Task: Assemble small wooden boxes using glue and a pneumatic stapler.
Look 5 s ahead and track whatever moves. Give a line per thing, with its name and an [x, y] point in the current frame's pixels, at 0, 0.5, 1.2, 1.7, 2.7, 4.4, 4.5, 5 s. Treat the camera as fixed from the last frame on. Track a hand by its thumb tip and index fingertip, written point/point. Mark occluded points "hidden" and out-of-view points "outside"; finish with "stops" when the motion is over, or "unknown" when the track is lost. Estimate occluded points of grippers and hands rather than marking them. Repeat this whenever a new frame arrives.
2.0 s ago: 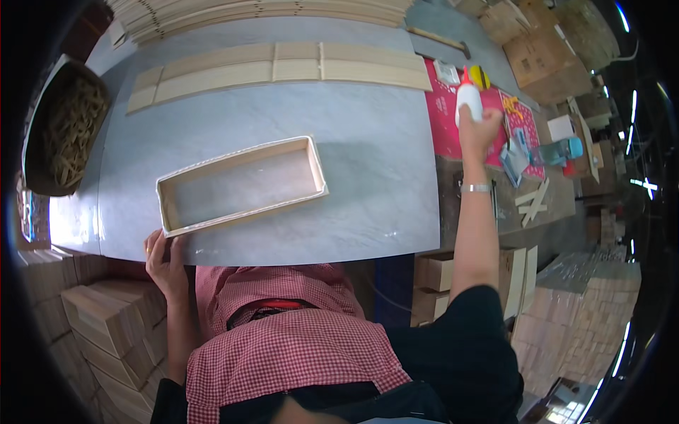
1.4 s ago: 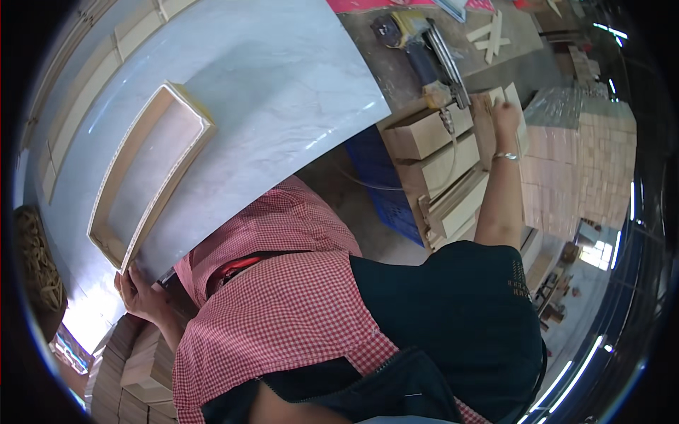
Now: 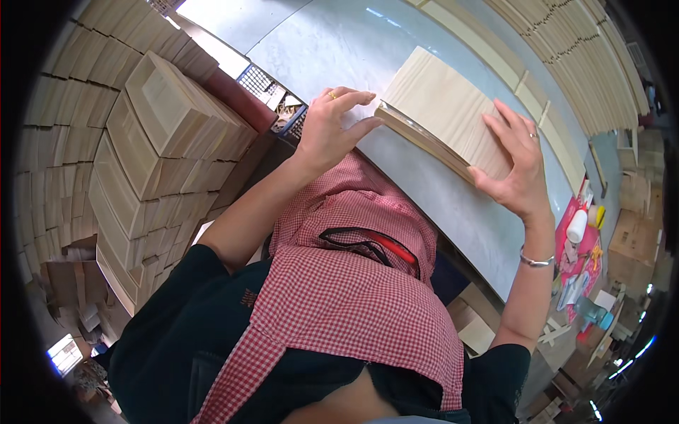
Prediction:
rectangular wooden box frame: [437, 143] [433, 139] [436, 145] [448, 157] [465, 162] [446, 141] stops
thin wooden base panel: [448, 111] [443, 111] [450, 118] [476, 137] [507, 155] [487, 127] [481, 122] [474, 115]
yellow pneumatic stapler: [543, 294] [543, 294] [543, 294] [543, 294] [543, 294] [559, 290] [570, 282] [558, 233]
left hand: [377, 122]/[372, 98] [380, 112]/[378, 99] [372, 110]/[370, 103] [368, 109]/[366, 100] [469, 190]/[478, 158] [502, 187]/[508, 160] stops
right hand: [478, 169]/[488, 116] [470, 164]/[475, 116] [458, 152]/[466, 106] [510, 211]/[512, 208] [520, 172]/[525, 165] [541, 297]/[546, 302] [551, 291]/[553, 295] [539, 255]/[547, 252]

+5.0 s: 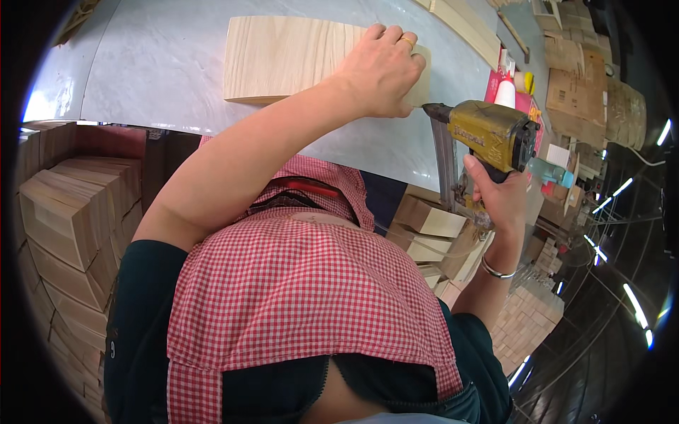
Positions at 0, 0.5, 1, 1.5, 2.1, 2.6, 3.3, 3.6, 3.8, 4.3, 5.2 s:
rectangular wooden box frame: [318, 74] [320, 71] [334, 87] [354, 79] [358, 76] [365, 64] [360, 64] [271, 52] [263, 32] [292, 37] [301, 49]
thin wooden base panel: [318, 56] [320, 55] [333, 59] [355, 60] [359, 62] [368, 54] [365, 52] [273, 47] [274, 24] [301, 27] [310, 42]
yellow pneumatic stapler: [486, 138] [484, 136] [485, 139] [478, 128] [480, 131] [451, 130] [419, 122] [430, 134] [458, 127] [428, 145] [410, 158]
left hand: [404, 93]/[405, 62] [399, 94]/[406, 57] [278, 85]/[291, 44] [330, 83]/[327, 39] [332, 86]/[331, 41] [309, 95]/[320, 50] [306, 99]/[311, 52] [268, 148]/[226, 96] [288, 146]/[271, 101] outside outside
right hand: [470, 160]/[479, 152] [464, 163]/[473, 156] [466, 162]/[477, 148] [457, 154]/[468, 140] [456, 154]/[466, 147] [429, 166]/[449, 137] [395, 173]/[415, 131] [410, 175]/[434, 139] [438, 163]/[458, 133] [416, 181]/[438, 139] [385, 186]/[402, 157]

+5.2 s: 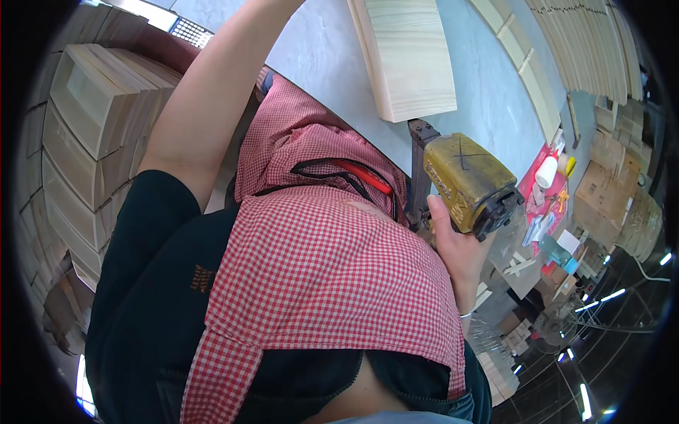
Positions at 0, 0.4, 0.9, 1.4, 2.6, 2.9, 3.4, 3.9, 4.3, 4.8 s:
rectangular wooden box frame: [401, 53] [401, 55] [403, 60] [398, 56] [415, 62] [413, 62] [416, 63] [452, 77] [456, 80] [445, 71]
thin wooden base panel: [412, 51] [412, 53] [413, 58] [409, 53] [417, 49] [412, 50] [416, 49] [457, 70] [460, 74] [447, 65]
yellow pneumatic stapler: [467, 185] [471, 182] [499, 167] [501, 170] [537, 173] [538, 169] [539, 176] [538, 168] [532, 160] [544, 162]
left hand: outside outside outside outside [458, 99]/[471, 55] [458, 99]/[471, 54] [455, 104]/[477, 51] [427, 80]/[437, 32] [433, 85]/[442, 40] [409, 90]/[415, 25]
right hand: [432, 202]/[455, 184] [440, 203]/[460, 185] [471, 194]/[489, 173] [471, 196]/[487, 177] [515, 182]/[516, 185] [518, 180]/[518, 184] [515, 183]/[514, 187] [510, 182]/[515, 181] [505, 175]/[510, 175] [511, 175]/[518, 172]

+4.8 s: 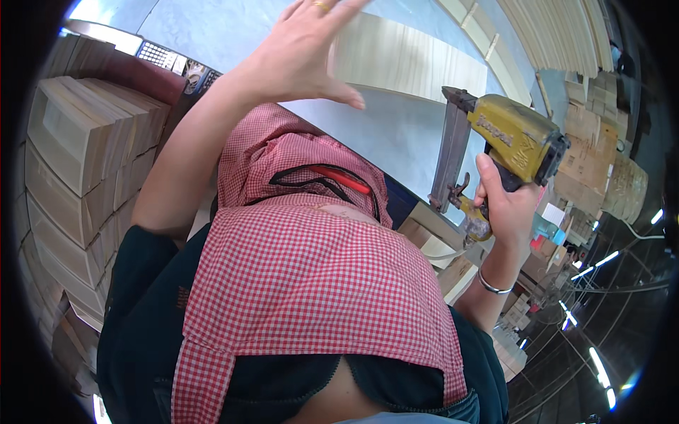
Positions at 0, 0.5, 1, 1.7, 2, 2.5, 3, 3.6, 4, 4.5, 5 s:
rectangular wooden box frame: [401, 64] [422, 59] [412, 55] [398, 50] [392, 48] [393, 49] [352, 40] [348, 40] [344, 42] [355, 39] [347, 12]
thin wooden base panel: [403, 57] [430, 55] [421, 48] [408, 39] [403, 36] [401, 26] [352, 41] [348, 41] [344, 44] [351, 42] [344, 19]
yellow pneumatic stapler: [511, 142] [490, 130] [472, 126] [456, 69] [456, 72] [541, 185] [497, 191] [500, 196] stops
left hand: [367, 87]/[367, 22] [362, 87]/[381, 1] unknown
right hand: [480, 159]/[488, 155] [456, 164]/[466, 140] [438, 162]/[455, 140] [437, 107]/[449, 103] [438, 118]/[456, 91] [518, 194]/[526, 190] [496, 198]/[506, 194] outside/[423, 12] outside/[424, 13] [445, 15]/[437, 41] [436, 22]/[432, 16]

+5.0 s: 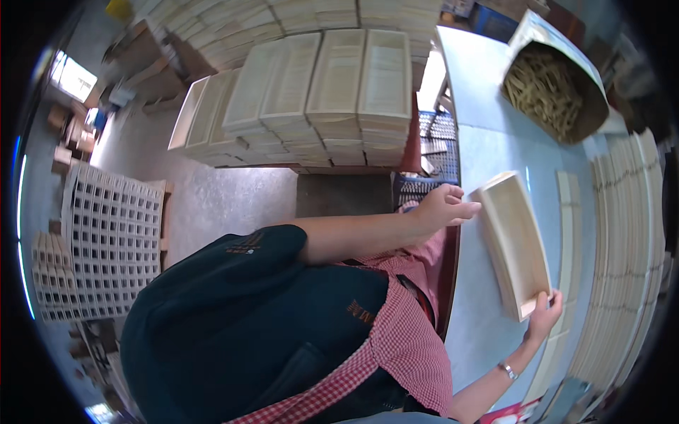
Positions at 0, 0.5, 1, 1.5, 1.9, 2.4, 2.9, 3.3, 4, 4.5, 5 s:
rectangular wooden box frame: [515, 244] [384, 33] [222, 89] [235, 91] hidden hidden hidden hidden hidden hidden hidden
thin wooden base panel: [509, 246] [385, 36] [223, 91] [236, 94] hidden hidden hidden hidden hidden hidden hidden
grooved foldable wooden strip: [565, 276] [565, 276] [565, 276] [565, 276] [563, 283] [546, 277] [549, 295] [552, 282] [514, 266] [516, 263] [521, 261]
left hand: [474, 216]/[466, 206] [317, 95]/[303, 65] [198, 117]/[197, 115] [207, 119]/[209, 117] [297, 97]/[295, 91] [513, 206]/[537, 201] [535, 169]/[550, 171] [507, 197]/[517, 201] [512, 213]/[515, 208] [495, 223]/[509, 205] [477, 239]/[510, 210]
right hand: [546, 288]/[547, 284] [445, 194]/[448, 177] [448, 229]/[454, 217] [461, 257]/[471, 243] [539, 349]/[552, 345] [513, 373]/[522, 368] [515, 394]/[518, 396] [509, 334]/[516, 332] [496, 280]/[506, 288] [497, 279]/[507, 288] [478, 254]/[493, 233]

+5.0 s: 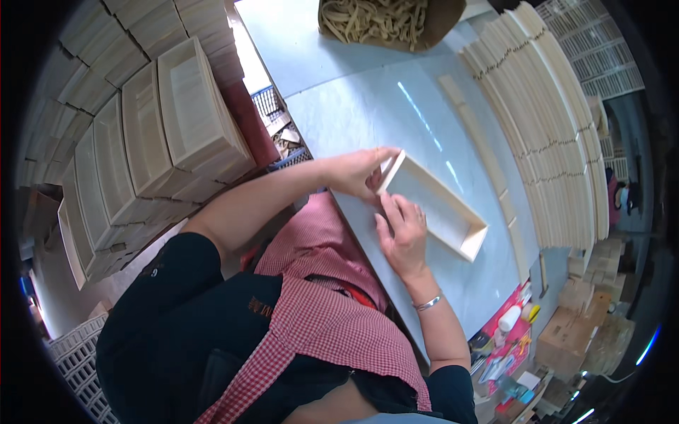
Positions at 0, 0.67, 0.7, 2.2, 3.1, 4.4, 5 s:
grooved foldable wooden strip: [433, 205] [418, 178] [418, 176] [424, 225] [433, 224] [424, 229] [427, 233]
tan rubber band: hidden [400, 35] [397, 35] [418, 184] [401, 177] [378, 183] [374, 182]
left hand: [375, 202]/[394, 154] [379, 208]/[401, 160] [379, 209]/[401, 161] [365, 203]/[395, 156] [356, 204]/[388, 155] [369, 201]/[385, 165] [364, 195]/[364, 190]
right hand: [384, 218]/[387, 193] [395, 41]/[397, 34] [393, 41]/[395, 35] [363, 227]/[367, 219] [476, 259]/[482, 249] [376, 199]/[403, 174] [374, 196]/[403, 170]

